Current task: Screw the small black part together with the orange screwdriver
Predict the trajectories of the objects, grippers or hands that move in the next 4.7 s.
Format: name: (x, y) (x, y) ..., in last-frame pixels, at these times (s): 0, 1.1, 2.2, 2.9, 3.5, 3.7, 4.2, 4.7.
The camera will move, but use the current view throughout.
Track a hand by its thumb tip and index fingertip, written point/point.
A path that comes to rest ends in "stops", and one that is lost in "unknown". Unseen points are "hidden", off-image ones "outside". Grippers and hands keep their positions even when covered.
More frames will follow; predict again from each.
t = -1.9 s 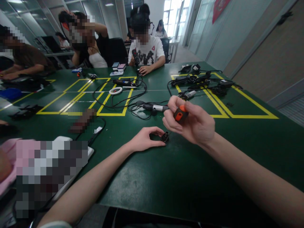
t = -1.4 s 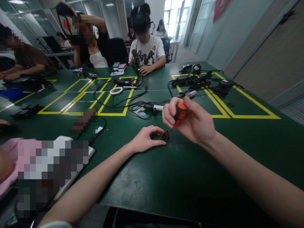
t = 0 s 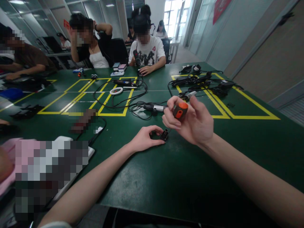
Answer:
right hand: (187, 88)/(174, 113) (188, 90)/(175, 111) (185, 93)/(172, 115) (187, 91)/(175, 117) (183, 95)/(173, 117) (188, 94)/(173, 115) (186, 94)/(175, 117) (193, 86)/(177, 121)

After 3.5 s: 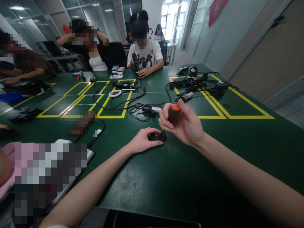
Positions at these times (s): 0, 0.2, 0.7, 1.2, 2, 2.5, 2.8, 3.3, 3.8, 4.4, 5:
orange and black screwdriver: (173, 115) (174, 115) (173, 114) (177, 115) (178, 116) (177, 114) (182, 115) (180, 115) (176, 115) (188, 104) (160, 131)
small black part: (159, 136) (159, 136) (159, 136) (159, 136) (159, 136) (159, 137) (160, 137) (159, 137) (159, 137) (156, 135) (148, 137)
left hand: (164, 144)/(163, 135) (164, 144)/(163, 135) (163, 144)/(163, 135) (163, 144)/(163, 135) (163, 144)/(163, 136) (164, 145)/(164, 135) (164, 145)/(163, 135) (164, 145)/(163, 135) (164, 145)/(164, 135) (156, 139)/(155, 140) (148, 136)/(142, 140)
right hand: (177, 97)/(168, 118) (181, 97)/(168, 116) (179, 97)/(171, 118) (186, 89)/(173, 122) (182, 92)/(174, 125) (183, 92)/(171, 120) (181, 90)/(177, 124) (189, 88)/(175, 120) (184, 95)/(171, 119) (183, 96)/(178, 107) (150, 140)/(159, 138)

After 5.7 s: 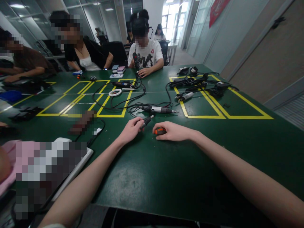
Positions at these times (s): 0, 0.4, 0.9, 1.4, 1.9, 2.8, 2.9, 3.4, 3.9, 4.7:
orange and black screwdriver: (161, 131) (156, 134) (157, 141) (172, 120) (176, 107) (170, 114) (171, 114) (164, 112) (164, 113) (162, 114)
small black part: (146, 122) (146, 120) (148, 127) (153, 133) stops
left hand: (145, 121)/(143, 127) (150, 124)/(145, 119) (154, 132)/(152, 125) (162, 141)/(158, 132) (153, 138)/(160, 132) (151, 137)/(157, 133) (154, 139)/(158, 133) (159, 140)/(158, 133) stops
right hand: (156, 139)/(154, 135) (154, 137)/(151, 137) (156, 147)/(158, 147) (159, 127)/(161, 130) (162, 108)/(168, 113) (157, 117)/(166, 118) (158, 118)/(165, 118) (162, 116)/(156, 103) (161, 117)/(152, 106) (164, 111)/(153, 105)

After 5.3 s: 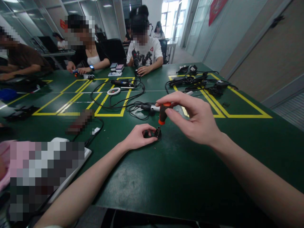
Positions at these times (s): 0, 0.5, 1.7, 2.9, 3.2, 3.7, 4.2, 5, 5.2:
small black part: (154, 133) (155, 133) (154, 133) (155, 134) (158, 134) (158, 134) (158, 134) (165, 135) (165, 135)
left hand: (158, 139)/(157, 133) (158, 139)/(157, 133) (158, 139)/(157, 133) (157, 139)/(157, 133) (150, 134)/(155, 120) (161, 106)/(171, 92) (167, 103)/(171, 100) (163, 99)/(170, 110) (169, 103)/(165, 104)
right hand: (164, 111)/(153, 106) (161, 113)/(153, 109) (165, 109)/(154, 105) (164, 110)/(156, 106) (162, 110)/(155, 103) (165, 107)/(153, 103) (169, 112)/(167, 110) (159, 140)/(156, 132) (158, 140)/(157, 133)

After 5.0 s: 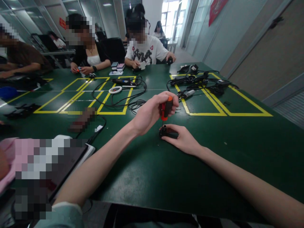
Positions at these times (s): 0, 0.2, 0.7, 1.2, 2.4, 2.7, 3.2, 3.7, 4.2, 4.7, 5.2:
left hand: (169, 94)/(176, 106) (175, 99)/(170, 100) (173, 94)/(175, 99) (171, 89)/(176, 102) (176, 93)/(171, 100) (171, 87)/(175, 97) (173, 90)/(168, 95) (176, 96)/(168, 95) (177, 92)/(167, 97) (175, 93)/(171, 97) (174, 93)/(171, 98)

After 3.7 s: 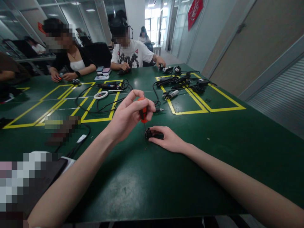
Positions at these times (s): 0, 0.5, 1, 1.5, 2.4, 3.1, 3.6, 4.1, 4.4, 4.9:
left hand: (151, 100)/(145, 100) (151, 97)/(145, 101) (150, 97)/(148, 102) (150, 98)/(149, 102) (144, 93)/(152, 104) (147, 97)/(147, 103) (149, 98)/(149, 107) (146, 94)/(150, 107) (149, 101)/(149, 101) (149, 100)/(147, 101)

